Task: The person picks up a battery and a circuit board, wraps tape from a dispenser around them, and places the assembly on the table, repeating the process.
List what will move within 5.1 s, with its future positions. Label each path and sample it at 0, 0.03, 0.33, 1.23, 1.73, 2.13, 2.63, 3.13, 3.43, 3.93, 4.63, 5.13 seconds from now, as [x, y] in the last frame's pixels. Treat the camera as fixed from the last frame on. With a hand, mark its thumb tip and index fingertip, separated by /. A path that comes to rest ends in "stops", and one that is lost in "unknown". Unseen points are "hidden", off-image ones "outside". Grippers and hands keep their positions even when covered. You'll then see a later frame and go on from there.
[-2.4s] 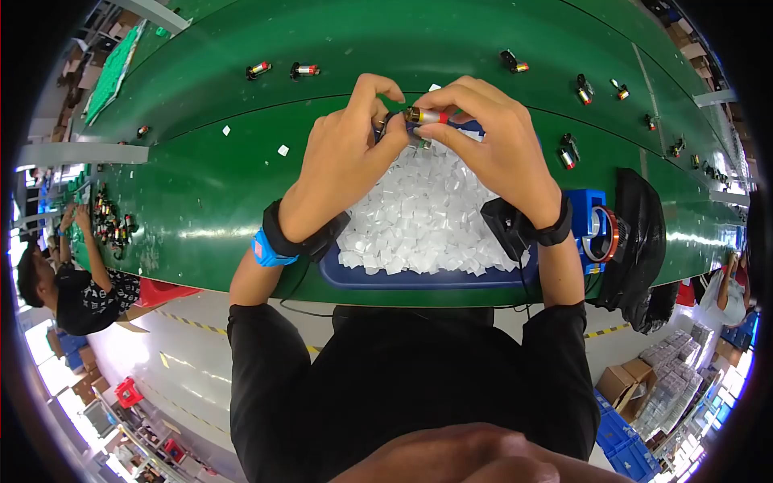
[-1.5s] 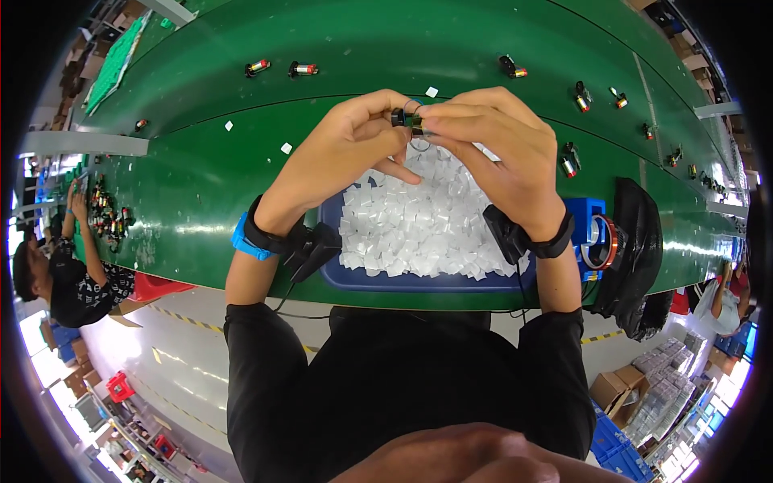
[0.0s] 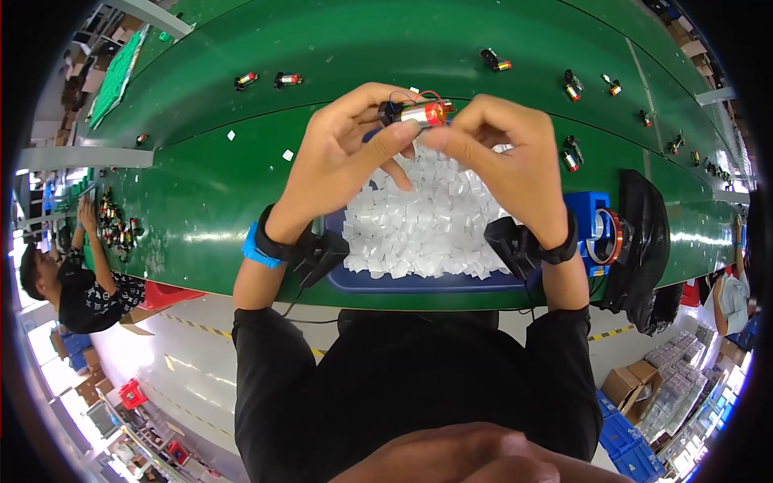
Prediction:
red-capped battery with wired circuit board: [417, 114] [415, 113] [414, 124] [348, 73] stops
red-capped yellow battery with wired circuit board: [496, 60] [496, 60] [496, 60] [481, 61] [445, 108] [432, 106] [419, 90] [424, 103] [434, 125] [422, 125] [415, 102] [417, 122]
left hand: [410, 132]/[417, 98] [409, 125]/[419, 98] [404, 130]/[421, 125] [486, 51]/[465, 56] [437, 111]/[432, 87] [412, 122]/[414, 100] [413, 112]/[416, 117] [417, 130]/[411, 105] [416, 137]/[414, 107] [411, 128]/[416, 105] [409, 122]/[408, 88] [415, 140]/[408, 98]
right hand: [435, 132]/[441, 136] [442, 130]/[448, 128] [435, 136]/[432, 103] [554, 59]/[556, 38] [474, 102]/[474, 79] [461, 121]/[459, 111] [453, 127]/[448, 118] [465, 100]/[463, 81] [454, 133]/[443, 109] [437, 148]/[444, 128] [450, 130]/[459, 100] [434, 140]/[429, 117]

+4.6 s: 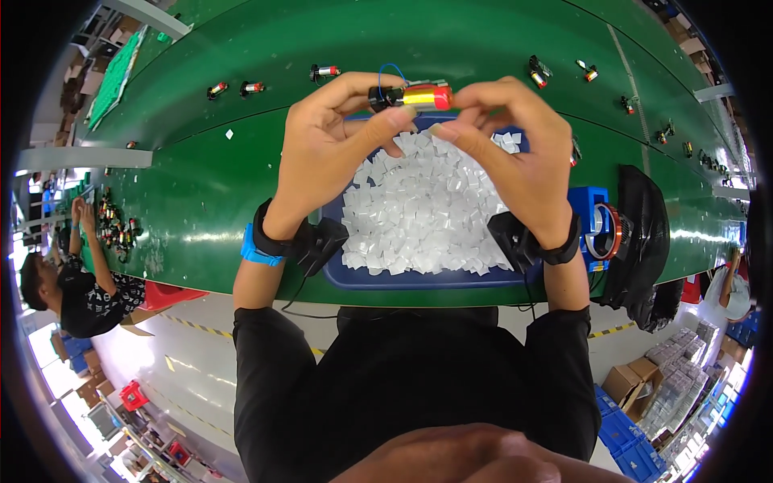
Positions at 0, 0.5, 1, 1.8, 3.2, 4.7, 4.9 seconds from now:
red-capped yellow battery with wired circuit board: [413, 98] [418, 118] [415, 99] [364, 63] stops
red-capped battery with wired circuit board: [537, 72] [537, 72] [537, 72] [512, 68] [427, 89] [427, 111] [429, 112]
left hand: [406, 117]/[406, 84] [412, 135]/[405, 93] [414, 113]/[407, 84] [527, 58]/[500, 50] [418, 123]/[414, 98] [415, 128]/[407, 105] [417, 124]/[405, 103]
right hand: [448, 124]/[456, 94] [432, 135]/[426, 111] [430, 121]/[427, 106] [423, 135]/[423, 114] [444, 113]/[444, 94] [443, 132]/[437, 98] [440, 130]/[438, 100]

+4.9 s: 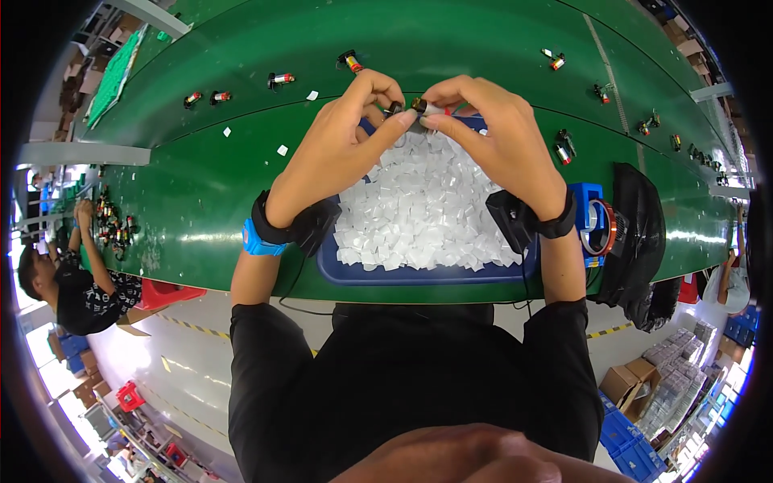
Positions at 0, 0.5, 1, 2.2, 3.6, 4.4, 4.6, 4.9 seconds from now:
red-capped battery with wired circuit board: [423, 109] [413, 115] [392, 143] [403, 95] [410, 114] [413, 128] stops
left hand: [410, 119]/[399, 100] [388, 93]/[407, 106] [392, 93]/[394, 102] [400, 110]/[395, 73] [400, 122]/[413, 106] [405, 122]/[418, 132] [399, 106]/[415, 124] [402, 124]/[409, 127]
right hand: [433, 125]/[431, 96] [427, 121]/[427, 99] [416, 149]/[414, 134] [427, 114]/[431, 103] [429, 126]/[439, 107] [424, 145]/[416, 114] [423, 139]/[414, 109] [420, 140]/[412, 109]

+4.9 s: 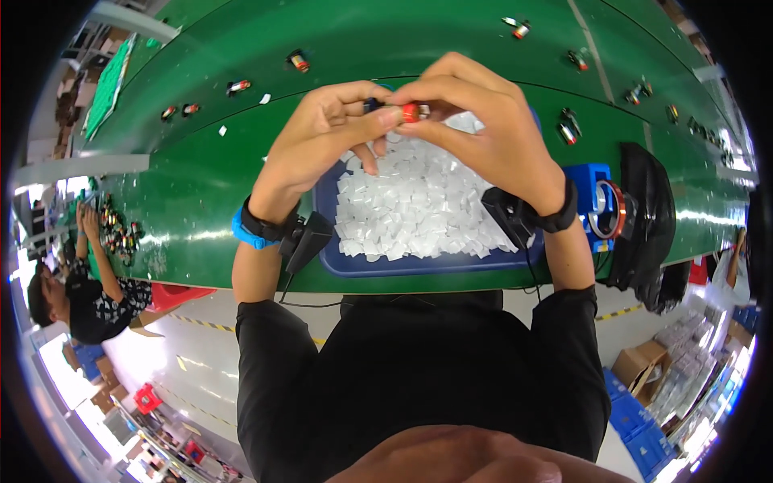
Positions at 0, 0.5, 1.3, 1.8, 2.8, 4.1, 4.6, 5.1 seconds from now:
red-capped battery with wired circuit board: [401, 112] [372, 97] [329, 79] stops
left hand: [390, 111]/[401, 113] [415, 46]/[408, 31] [617, 221]/[603, 210] [619, 219]/[603, 207] [618, 220]/[603, 212] [622, 219]/[603, 206] [619, 236]/[625, 200] [615, 235]/[624, 195]
right hand: [411, 126]/[399, 94] [537, 242]/[551, 222] [610, 243]/[607, 234] [604, 245]/[604, 236] [609, 238]/[608, 231] [598, 235]/[600, 227] [602, 245]/[603, 238] [602, 258]/[603, 253]

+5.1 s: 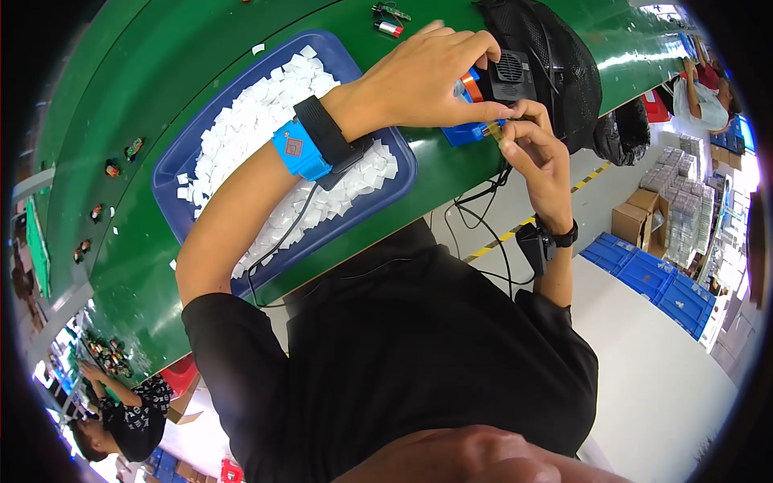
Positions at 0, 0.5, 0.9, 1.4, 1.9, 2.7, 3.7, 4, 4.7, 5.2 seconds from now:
red-capped battery with wired circuit board: [389, 23] [389, 23] [389, 23] [389, 23] [389, 23] [396, 25] [417, 5] [353, 40] [319, 118] [309, 118]
strip of amber tape: [496, 132] [506, 139] [500, 145] [499, 139] [497, 140] [461, 183] [424, 161] [413, 125] [326, 144] [325, 141]
left hand: [502, 111]/[490, 59] [503, 122]/[480, 61] [489, 121]/[485, 67] [487, 121]/[484, 69] [493, 123]/[484, 71] [394, 10]/outside [400, 14]/[401, 2] [354, 62]/[352, 35] [303, 135]/[296, 103] [289, 136]/[277, 108]
right hand: [502, 146]/[501, 139] [518, 161]/[510, 157] [518, 149]/[514, 158] [507, 127]/[505, 126] [499, 145]/[508, 134] [459, 181]/[470, 150] [426, 167]/[433, 139] [415, 134]/[431, 101] [332, 150]/[370, 123] [332, 152]/[371, 129]

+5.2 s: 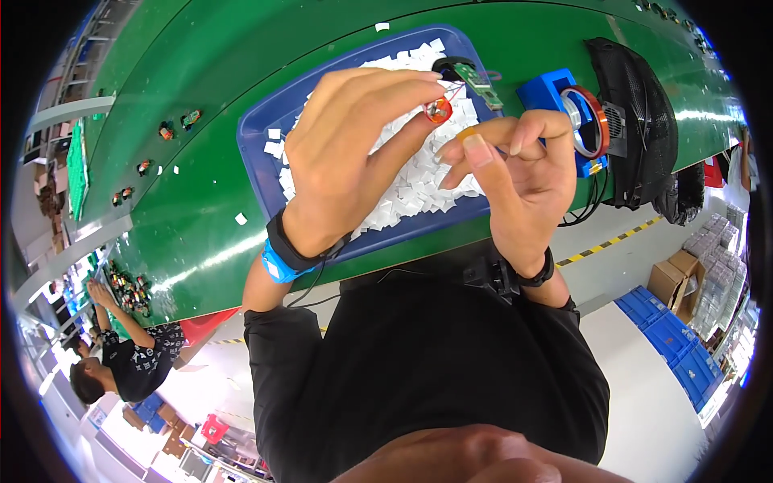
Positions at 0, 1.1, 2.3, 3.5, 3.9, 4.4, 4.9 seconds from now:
red-capped battery with wired circuit board: [443, 106] [439, 123] [447, 202] [444, 158] [444, 182] [418, 134] [642, 112]
strip of amber tape: [469, 132] [445, 134] hidden hidden hidden hidden hidden
left hand: [424, 117]/[434, 87] [415, 125]/[429, 99] [430, 231]/[450, 189] [430, 183]/[430, 153] [437, 226]/[431, 192] [420, 147]/[427, 130] [648, 117]/[641, 96]
right hand: [473, 143]/[513, 134] [455, 146]/[507, 153] [441, 207]/[435, 134] [481, 166]/[489, 144] [471, 170]/[461, 162] [546, 175]/[547, 159] [593, 172]/[585, 161]

